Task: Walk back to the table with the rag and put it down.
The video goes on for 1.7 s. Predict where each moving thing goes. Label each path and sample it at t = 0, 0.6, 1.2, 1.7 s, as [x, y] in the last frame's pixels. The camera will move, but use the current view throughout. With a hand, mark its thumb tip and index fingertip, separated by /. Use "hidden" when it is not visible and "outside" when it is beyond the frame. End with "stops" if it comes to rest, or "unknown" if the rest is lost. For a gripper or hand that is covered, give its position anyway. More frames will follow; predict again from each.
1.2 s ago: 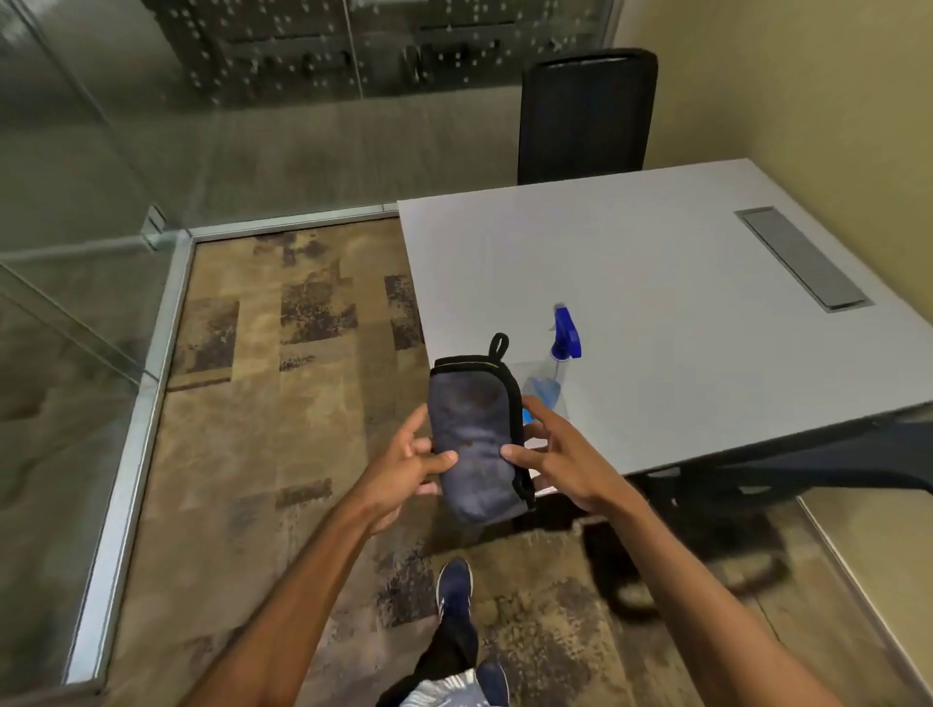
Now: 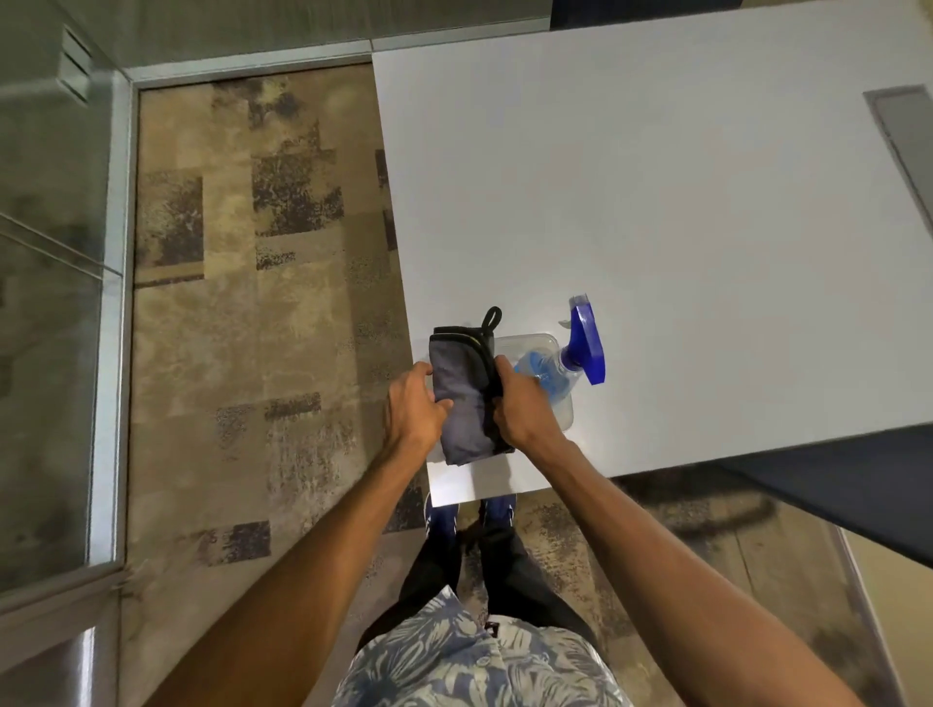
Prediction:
left hand: [448, 401]/[432, 375] [444, 397]/[424, 395] [450, 403]/[427, 394] [461, 428]/[429, 412]
right hand: [487, 378]/[481, 392] [495, 361]/[482, 377] [489, 377]/[486, 392] [462, 458]/[462, 428]

